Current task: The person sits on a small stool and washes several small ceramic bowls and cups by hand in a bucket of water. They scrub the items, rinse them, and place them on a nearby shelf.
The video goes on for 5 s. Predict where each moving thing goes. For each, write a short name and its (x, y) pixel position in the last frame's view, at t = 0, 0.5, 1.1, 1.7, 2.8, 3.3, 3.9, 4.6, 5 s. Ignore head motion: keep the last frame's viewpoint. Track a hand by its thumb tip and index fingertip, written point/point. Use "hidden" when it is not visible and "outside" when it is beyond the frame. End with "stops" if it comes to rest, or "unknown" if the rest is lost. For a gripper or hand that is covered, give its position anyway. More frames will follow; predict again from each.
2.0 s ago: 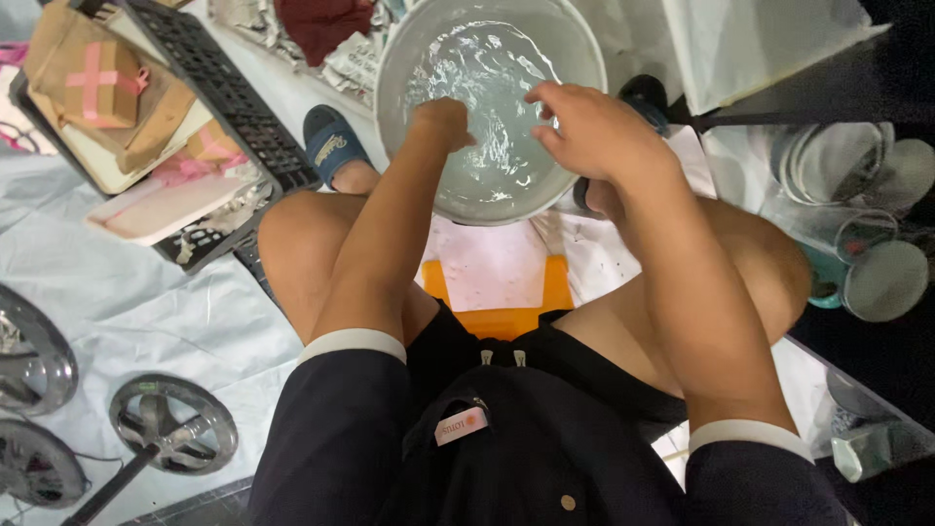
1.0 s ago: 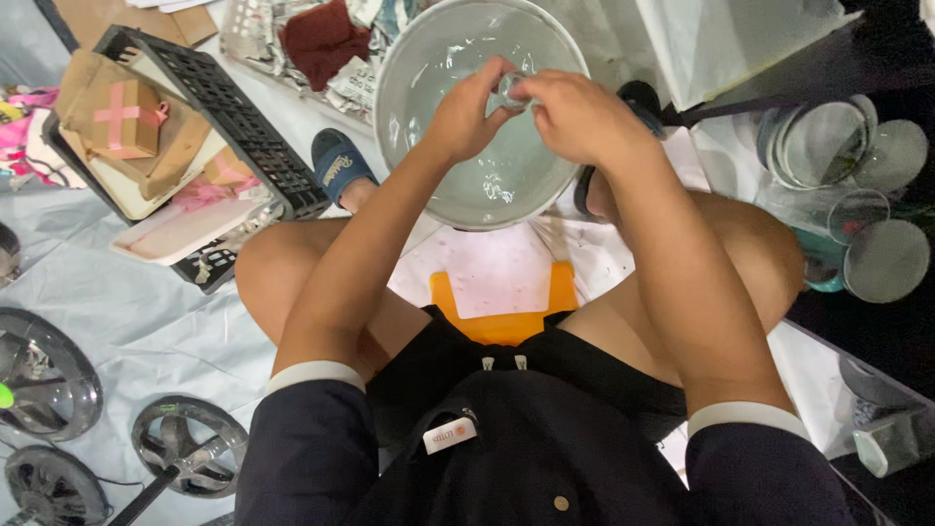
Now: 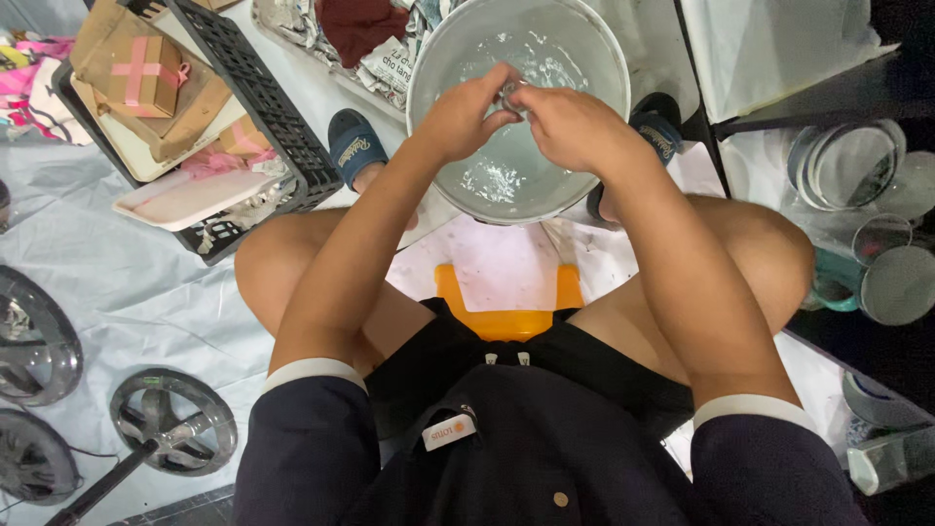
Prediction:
small clear glass cup: (510, 99) (518, 106) hidden hidden (501, 122) (497, 107) (506, 113) (506, 103) (533, 46)
left hand: (517, 119)/(513, 82) (516, 123)/(503, 94) (478, 167)/(475, 160) (536, 164)/(544, 146) (502, 141)/(509, 110) (497, 124)/(489, 97) (495, 131)/(482, 110) (500, 116)/(494, 91) (560, 47)/(545, 23)
right hand: (531, 115)/(512, 100) (540, 113)/(530, 92) (544, 162)/(536, 129) (557, 149)/(551, 114) (534, 161)/(510, 128) (514, 142)/(510, 110) (530, 131)/(522, 102) (525, 137)/(524, 111) (528, 80)/(532, 58)

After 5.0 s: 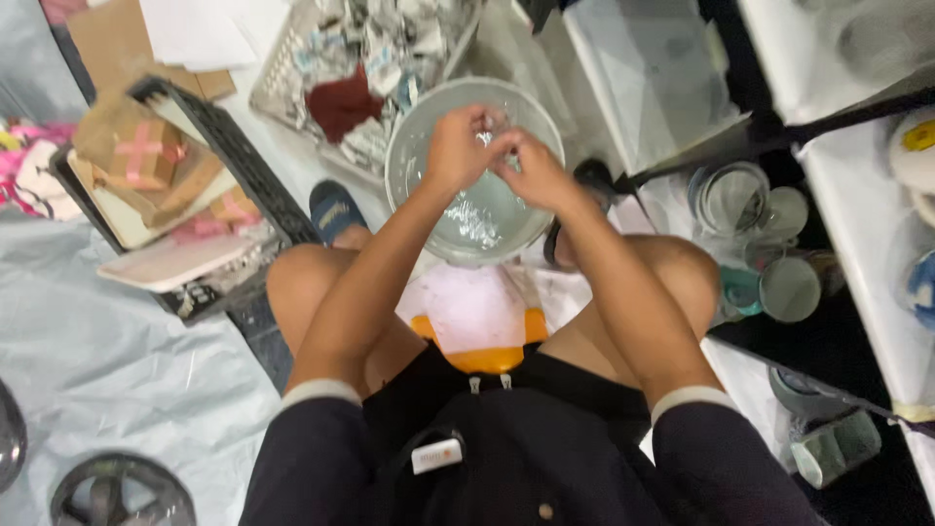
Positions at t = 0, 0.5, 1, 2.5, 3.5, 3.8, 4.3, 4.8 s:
small clear glass cup: (492, 136) (633, 53) hidden hidden hidden hidden hidden hidden
small clear glass cup: hidden hidden hidden hidden (483, 147) (457, 166) hidden hidden
left hand: (515, 136)/(501, 119) (539, 168)/(546, 117) (533, 175)/(541, 132) (532, 159)/(537, 104) (499, 166)/(492, 96) (461, 179)/(455, 147) (456, 224)/(439, 197) (465, 234)/(451, 230)
right hand: (490, 162)/(492, 145) (614, 51)/(621, 41) (642, 20)/(662, 17) outside (497, 172)/(492, 149) (506, 174)/(497, 145) (516, 178)/(511, 148) (520, 186)/(515, 157)

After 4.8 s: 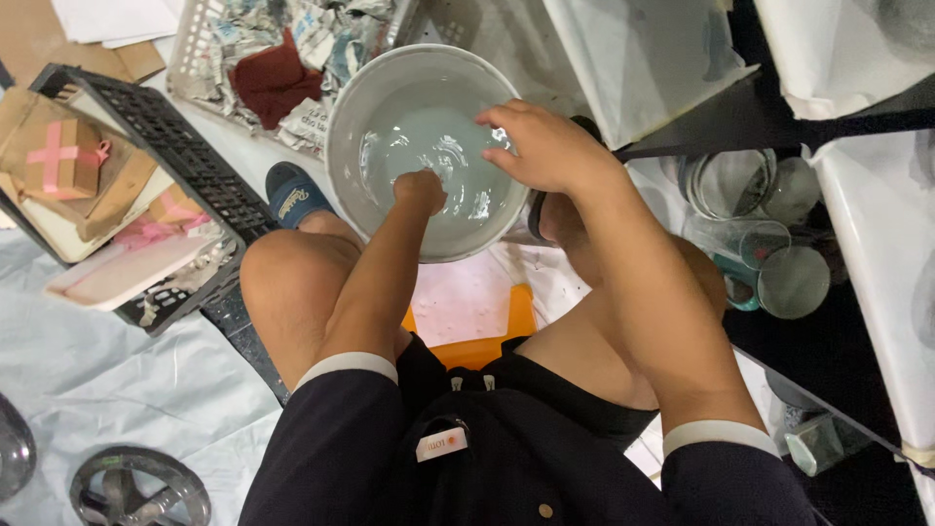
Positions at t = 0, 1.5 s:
left hand: (444, 196)/(429, 190) (447, 157)/(420, 127)
right hand: (488, 156)/(481, 119) (472, 163)/(444, 150)

